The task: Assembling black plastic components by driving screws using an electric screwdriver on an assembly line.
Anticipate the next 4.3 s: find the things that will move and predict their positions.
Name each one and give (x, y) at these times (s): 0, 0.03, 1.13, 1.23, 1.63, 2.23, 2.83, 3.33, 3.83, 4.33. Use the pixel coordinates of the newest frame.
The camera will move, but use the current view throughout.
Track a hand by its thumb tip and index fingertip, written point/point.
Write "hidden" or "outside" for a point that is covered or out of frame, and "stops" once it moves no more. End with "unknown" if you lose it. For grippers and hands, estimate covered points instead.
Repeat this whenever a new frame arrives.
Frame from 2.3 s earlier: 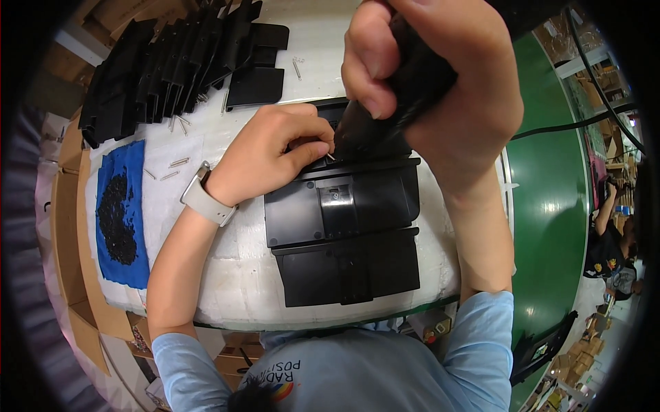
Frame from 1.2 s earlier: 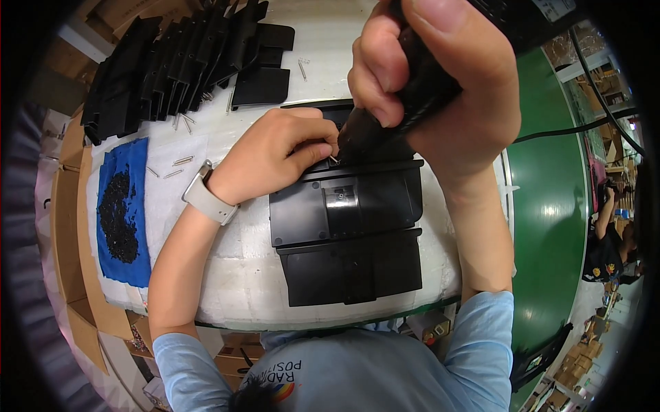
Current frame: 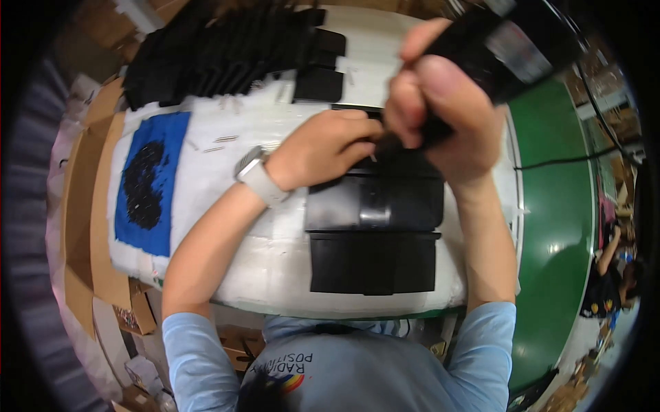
black electric screwdriver: (480, 67) (484, 63) (506, 101) (517, 124) (518, 135) (489, 125) (511, 130) (518, 112) (488, 101) (479, 106)
small silver spring: (213, 149) (213, 149) (213, 149) (213, 149) (213, 149) (213, 149) (214, 150) (377, 146) (388, 152) (392, 156)
tiny black screw: hidden hidden hidden hidden (330, 188) (329, 191) (340, 214) hidden hidden hidden
left hand: (360, 149)/(366, 139) (360, 145)/(365, 135) (181, 147)/(185, 152) (243, 159)/(252, 168) (322, 194)/(326, 191) (320, 194)/(327, 187) (209, 153)/(204, 146) (362, 129)/(363, 132) (377, 143)/(375, 146) (379, 145)/(378, 148)
right hand: (427, 54)/(395, 46) (451, 59)/(409, 41) (547, 67)/(467, 23) (587, 92)/(506, 27) (612, 138)/(540, 48) (571, 99)/(485, 37) (609, 97)/(549, 40) (556, 34)/(522, 31) (486, 10)/(474, 47) (473, 25)/(462, 51)

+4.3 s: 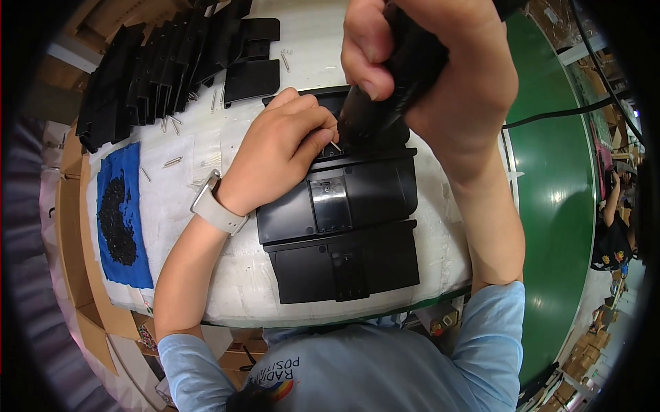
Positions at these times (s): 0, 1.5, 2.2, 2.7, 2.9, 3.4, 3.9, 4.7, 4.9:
black electric screwdriver: (415, 60) (485, 35) (438, 52) (487, 100) (463, 110) (435, 130) (413, 121) (445, 166) (471, 178)
small silver spring: (172, 164) (172, 164) (172, 164) (172, 164) (172, 164) (172, 164) (172, 164) (260, 196) (298, 210)
tiny black screw: hidden hidden hidden hidden (275, 211) (290, 212) (260, 256) (308, 276) (319, 284)
left hand: (328, 132)/(328, 135) (122, 198)/(115, 197) (107, 214)/(104, 218) (207, 196)/(206, 184) (266, 210)/(268, 196) (286, 224)/(281, 210) (287, 232)/(280, 210) (184, 159)/(178, 152) (281, 202)/(285, 190)

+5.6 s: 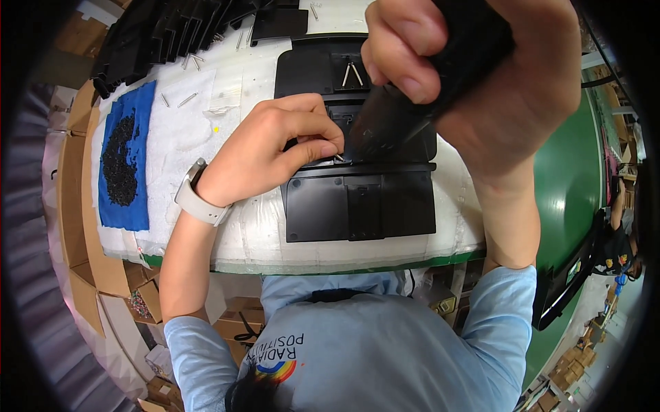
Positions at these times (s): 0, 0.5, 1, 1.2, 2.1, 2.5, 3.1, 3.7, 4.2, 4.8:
black electric screwdriver: (454, 57) (443, 59) (430, 22) (424, 16) (504, 31) (503, 30) (532, 61) (515, 67) (517, 65) (515, 88)
tiny black screw: hidden hidden hidden hidden hidden hidden hidden (319, 155) (304, 193) (364, 190)
left hand: (334, 148)/(333, 142) (332, 148)/(332, 144) (332, 151)/(332, 141) (332, 148)/(336, 135) (118, 151)/(115, 154) (116, 139)/(112, 147) (214, 130)/(215, 131) (312, 164)/(310, 156) (200, 95)/(195, 88) (195, 97)/(191, 95)
right hand: outside outside/(347, 1) (335, 40)/(312, 52) (315, 60)/(314, 47) outside unknown

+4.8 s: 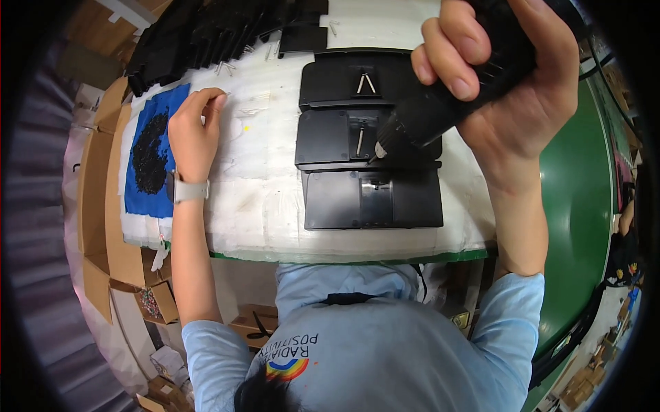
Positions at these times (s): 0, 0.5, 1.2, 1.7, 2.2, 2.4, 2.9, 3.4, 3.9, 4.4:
black electric screwdriver: (485, 70) (471, 69) (455, 71) (448, 70) (434, 65) (420, 51) (425, 51) (461, 50) (507, 55) (485, 59)
small silver spring: (223, 95) (373, 154) (373, 155) (373, 154) (375, 157) (374, 156) (371, 153) (369, 150) (376, 139) (376, 139)
left hand: (225, 100)/(221, 98) (367, 147)/(365, 142) (367, 148)/(361, 142) (368, 146)/(362, 141) (368, 153)/(361, 142) (368, 152)/(360, 142) (367, 153)/(362, 143) (360, 132)/(360, 121) (148, 153)/(142, 157) (141, 140)/(134, 151)
right hand: outside outside outside/(444, 38) outside/(413, 19) (407, 18)/(389, 30) (369, 16)/(359, 25) (382, 53)/(358, 37) (430, 51)/(370, 15) (521, 159)/(416, 33) outside

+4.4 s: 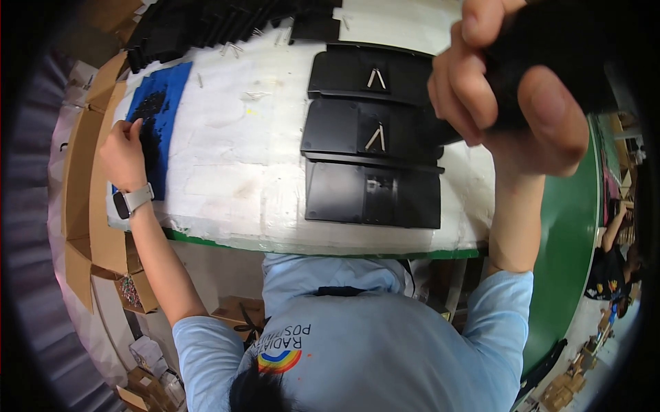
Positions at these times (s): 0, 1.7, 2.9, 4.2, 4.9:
black electric screwdriver: (521, 77) (512, 94) (514, 214) (497, 203) (530, 195)
small silver spring: (200, 80) hidden (374, 216) (370, 215) (363, 206)
left hand: (137, 117)/(129, 128) (228, 74)/(215, 66) (371, 204)/(372, 197) (371, 195)/(373, 192) (236, 95)/(231, 84)
right hand: (568, 40)/outside (601, 79)/(543, 18) (602, 232)/(565, 148) (398, 217)/(410, 134) (598, 223)/(552, 135)

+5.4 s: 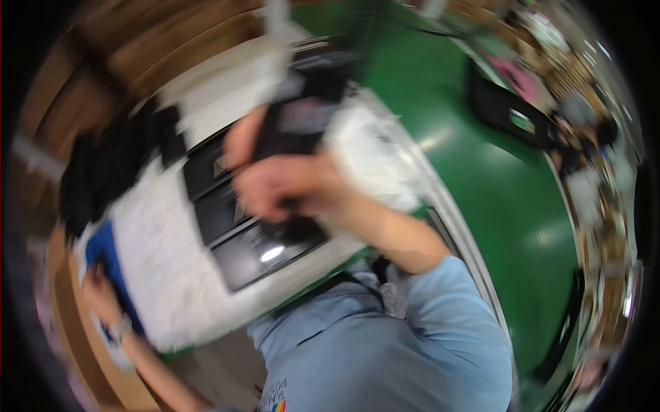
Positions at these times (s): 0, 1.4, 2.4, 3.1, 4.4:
black electric screwdriver: (294, 134) (343, 125) (337, 147) (341, 115) (345, 144)
left hand: (99, 266)/(98, 265) (221, 229)/(224, 219) (266, 237)/(267, 228) (266, 223)/(268, 217) (131, 202)/(132, 192)
right hand: (265, 175)/(241, 162) (345, 88)/(315, 103) (384, 87)/(346, 87) (365, 67)/(347, 71) (378, 81)/(345, 90)

